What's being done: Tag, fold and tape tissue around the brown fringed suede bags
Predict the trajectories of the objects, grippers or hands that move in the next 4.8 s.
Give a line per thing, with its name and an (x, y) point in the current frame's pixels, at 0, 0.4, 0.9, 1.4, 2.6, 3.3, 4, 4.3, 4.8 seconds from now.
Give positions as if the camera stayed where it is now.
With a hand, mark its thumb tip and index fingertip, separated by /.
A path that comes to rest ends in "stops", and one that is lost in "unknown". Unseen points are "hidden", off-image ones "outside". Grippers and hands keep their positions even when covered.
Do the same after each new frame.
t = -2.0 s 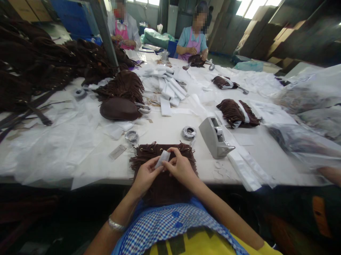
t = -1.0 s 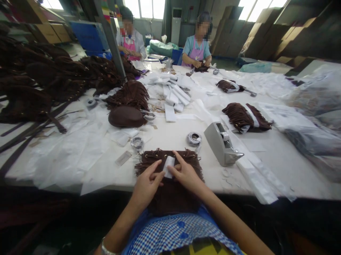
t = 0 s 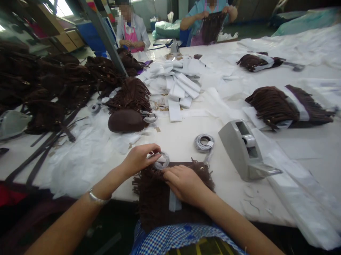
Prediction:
brown fringed suede bag: (174, 197) (174, 194) (173, 193) (175, 193) (174, 191) (173, 191) (172, 185) (173, 183) (173, 189)
left hand: (160, 155)/(159, 153) (155, 151)/(154, 149) (158, 159)/(160, 158) (160, 175)/(163, 173) (159, 177)/(167, 178) (162, 171)/(160, 167) (166, 171)/(164, 151) (167, 178)/(167, 159) (156, 209)/(155, 194)
right hand: (168, 182)/(166, 182) (158, 183)/(152, 176) (167, 176)/(165, 170) (188, 149)/(186, 144) (180, 190)/(176, 182) (186, 172)/(192, 171) (178, 181)/(177, 160) (179, 181)/(176, 161) (209, 216)/(203, 201)

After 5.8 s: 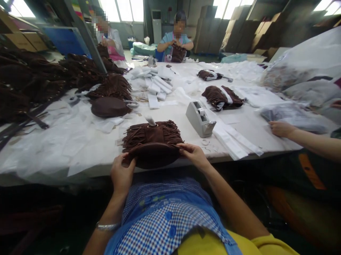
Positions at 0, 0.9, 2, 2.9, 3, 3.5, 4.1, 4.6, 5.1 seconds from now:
brown fringed suede bag: (152, 143) (155, 142) (154, 131) (153, 132) (153, 133) (153, 130) stops
left hand: (136, 157)/(130, 154) (153, 159)/(146, 141) (150, 154)/(158, 146) (124, 151)/(130, 148) (116, 149)/(125, 147) (154, 149)/(156, 138) (153, 148)/(156, 144) stops
right hand: (180, 151)/(177, 146) (185, 151)/(180, 146) (167, 154)/(159, 148) (166, 154)/(157, 149) (165, 154)/(157, 149) (192, 133)/(186, 133) (163, 145)/(160, 144) stops

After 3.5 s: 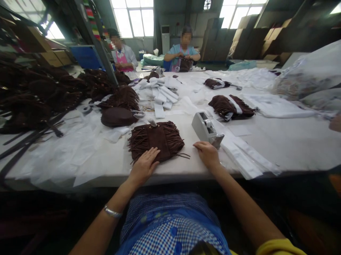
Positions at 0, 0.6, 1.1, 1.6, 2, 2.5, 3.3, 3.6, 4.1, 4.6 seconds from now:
folded white tissue pad: (159, 110) (159, 110) (159, 110) (159, 110) (159, 110) (158, 110) (150, 177) (150, 169) (159, 167) hidden
left hand: (158, 161)/(160, 150) (156, 161)/(160, 156) (152, 162)/(160, 156) (154, 162)/(160, 158) (156, 160)/(160, 157) (156, 160)/(160, 158) (149, 157)/(160, 150) (148, 153)/(160, 147) (155, 162)/(162, 150) (154, 161)/(163, 155)
right hand: (197, 146)/(191, 145) (167, 158)/(164, 156) (165, 156)/(165, 158) (165, 159)/(164, 158) (163, 121)/(162, 123) (156, 110)/(162, 104) (157, 177)/(149, 177) (155, 172)/(150, 168) (162, 162)/(158, 159) (175, 156)/(167, 152)

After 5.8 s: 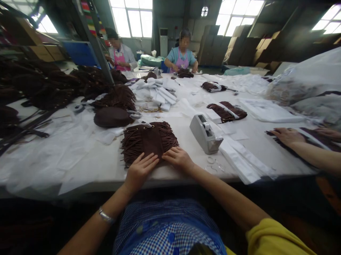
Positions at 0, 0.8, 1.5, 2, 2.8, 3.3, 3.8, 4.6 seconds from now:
brown fringed suede bag: (150, 145) (153, 149) (160, 149) (157, 147) stops
long white tissue strip: hidden hidden hidden hidden hidden (238, 160) (227, 152) (168, 153)
left hand: (152, 165)/(160, 160) (147, 170)/(158, 164) (148, 173)/(155, 165) (149, 169)/(156, 165) (150, 172)/(159, 162) (154, 174)/(162, 164) (159, 171)/(161, 163) (154, 163)/(159, 162)
right hand: (165, 158)/(162, 157) (173, 152)/(174, 155) (179, 157)/(184, 154) (174, 171)/(174, 167) (219, 151)/(217, 146) (230, 144)/(231, 150) (228, 131)/(228, 122) (182, 144)/(183, 148)

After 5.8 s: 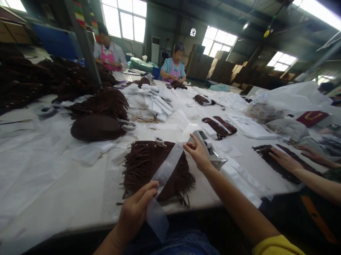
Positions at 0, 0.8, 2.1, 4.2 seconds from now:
long white tissue strip: (165, 171) (164, 173) (161, 170) (156, 162)
left hand: (150, 196)/(157, 193) (151, 196)/(157, 193) (160, 189)/(157, 191) (155, 191)/(158, 192)
right hand: (184, 145)/(190, 134) (181, 142)/(186, 144) (160, 141)/(154, 137) (168, 138)/(166, 140)

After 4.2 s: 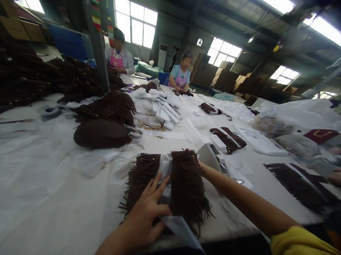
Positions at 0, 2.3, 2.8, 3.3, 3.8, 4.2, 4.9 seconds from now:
brown fringed suede bag: (167, 187) (169, 193) (174, 184) (174, 172) (175, 176) stops
long white tissue strip: (165, 178) (164, 191) (170, 180) (173, 172) (176, 184) (176, 186) (177, 188)
left hand: (163, 217)/(168, 219) (159, 233)/(174, 215) (153, 217)/(177, 200) (164, 196)/(181, 180) (168, 202)/(183, 189) (168, 206)/(183, 191) (172, 204)/(181, 190)

